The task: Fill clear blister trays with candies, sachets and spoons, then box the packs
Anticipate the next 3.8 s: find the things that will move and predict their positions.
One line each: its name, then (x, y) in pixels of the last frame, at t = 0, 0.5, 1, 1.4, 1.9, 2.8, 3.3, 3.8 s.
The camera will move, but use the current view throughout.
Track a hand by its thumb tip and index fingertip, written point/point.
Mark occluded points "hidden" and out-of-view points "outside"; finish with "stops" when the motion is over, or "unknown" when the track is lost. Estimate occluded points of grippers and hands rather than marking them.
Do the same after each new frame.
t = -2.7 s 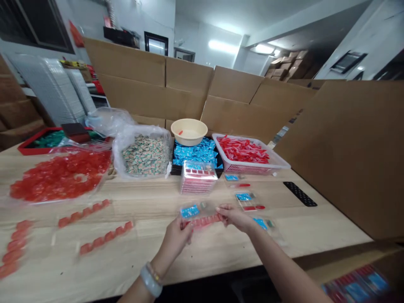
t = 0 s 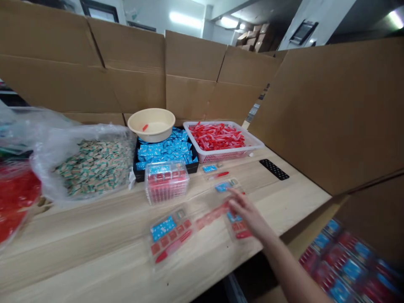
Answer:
clear tray with blue sachet and spoon: (215, 171) (215, 171) (215, 171) (215, 171) (215, 171) (177, 227) (169, 230) (171, 229)
clear tray with blue sachet and spoon: (240, 224) (240, 224) (240, 224) (240, 224) (240, 224) (240, 224) (242, 223) (238, 199)
clear insert with red candies: (241, 227) (241, 227) (241, 227) (241, 227) (241, 227) (241, 227) (243, 228) (239, 203)
clear insert with red candies: (211, 215) (230, 194) (231, 194) (231, 194) (231, 194) (231, 194) (231, 194) hidden
clear insert with red candies: outside outside outside (193, 221) (218, 172) (179, 233) (171, 237) (172, 235)
right hand: (228, 202)/(224, 192) (242, 185)/(240, 181) (145, 245)/(141, 234) (213, 208)/(210, 212) (227, 163)/(228, 167) (194, 214)/(192, 213) (245, 208)/(249, 203) (256, 193)/(251, 192)

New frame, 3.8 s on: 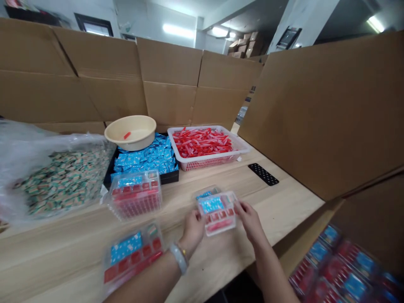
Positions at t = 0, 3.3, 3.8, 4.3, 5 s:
stack of filled blister packs: (136, 196) (136, 196) (136, 196) (141, 218) (163, 302)
right hand: (235, 205)/(231, 204) (200, 252)/(197, 257) (199, 256)/(197, 266) (189, 299)/outside outside

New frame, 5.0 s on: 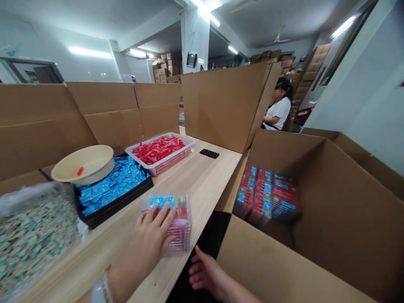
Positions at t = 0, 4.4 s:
stack of filled blister packs: (167, 223) (292, 198)
left hand: (170, 231)/(177, 209) (285, 200)/(289, 201)

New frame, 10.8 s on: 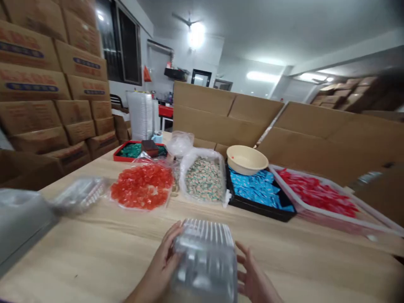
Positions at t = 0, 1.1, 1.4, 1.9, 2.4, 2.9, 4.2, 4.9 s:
stack of empty clear trays: (205, 261) (278, 263) (319, 241) (319, 241) (319, 241) (319, 241) (319, 241) (293, 241)
empty clear blister tray: hidden hidden (344, 253) (362, 241) (369, 249) stops
empty clear blister tray: hidden hidden hidden hidden hidden (373, 280) outside outside
left hand: (179, 250)/(182, 229) (277, 265)/(267, 237) (287, 248)/(280, 226) (332, 264)/(312, 232) (347, 274)/(319, 234) (321, 254)/(309, 226) outside (313, 252)/(289, 218)
right hand: (246, 249)/(233, 246) (281, 257)/(284, 266) (382, 278)/(388, 291) (334, 244)/(332, 243) (325, 246)/(331, 255) (396, 295)/outside outside (310, 231)/(308, 236)

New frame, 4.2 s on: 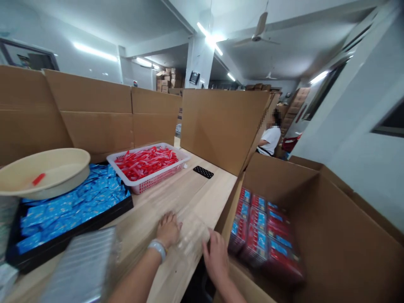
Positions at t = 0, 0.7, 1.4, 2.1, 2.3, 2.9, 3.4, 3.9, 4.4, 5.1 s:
stack of empty clear trays: (82, 268) (85, 272) outside outside outside outside outside outside outside outside
empty clear blister tray: (165, 202) (165, 202) (165, 202) (165, 202) (165, 202) (165, 202) (165, 202) (146, 196) (145, 202) (145, 202)
empty clear blister tray: (177, 219) (169, 214) (169, 214) (169, 214) (169, 214) (169, 214) (153, 205) (149, 209) (143, 214) (143, 214)
empty clear blister tray: (194, 236) (191, 234) (191, 234) (181, 223) (184, 215) (186, 213) (168, 224) (168, 224) (182, 225) (174, 218)
empty clear blister tray: hidden hidden (94, 273) (131, 233) (143, 220) (156, 214) (124, 232) (124, 232) (130, 238) (126, 237)
left hand: (184, 220)/(181, 214) (111, 259)/(95, 234) (69, 288)/(52, 257) (141, 247)/(142, 225) (155, 226)/(155, 210) (168, 210)/(168, 201) (123, 205)/(124, 203) (130, 204)/(132, 199) (133, 246)/(144, 236) (71, 264)/(64, 243)
right hand: (200, 238)/(201, 232) (104, 239)/(113, 239) (118, 247)/(123, 251) (170, 240)/(174, 222) (178, 231)/(176, 217) (184, 236)/(181, 221) (161, 223)/(160, 210) (147, 189)/(148, 179) (192, 241)/(193, 239) (180, 223)/(183, 219)

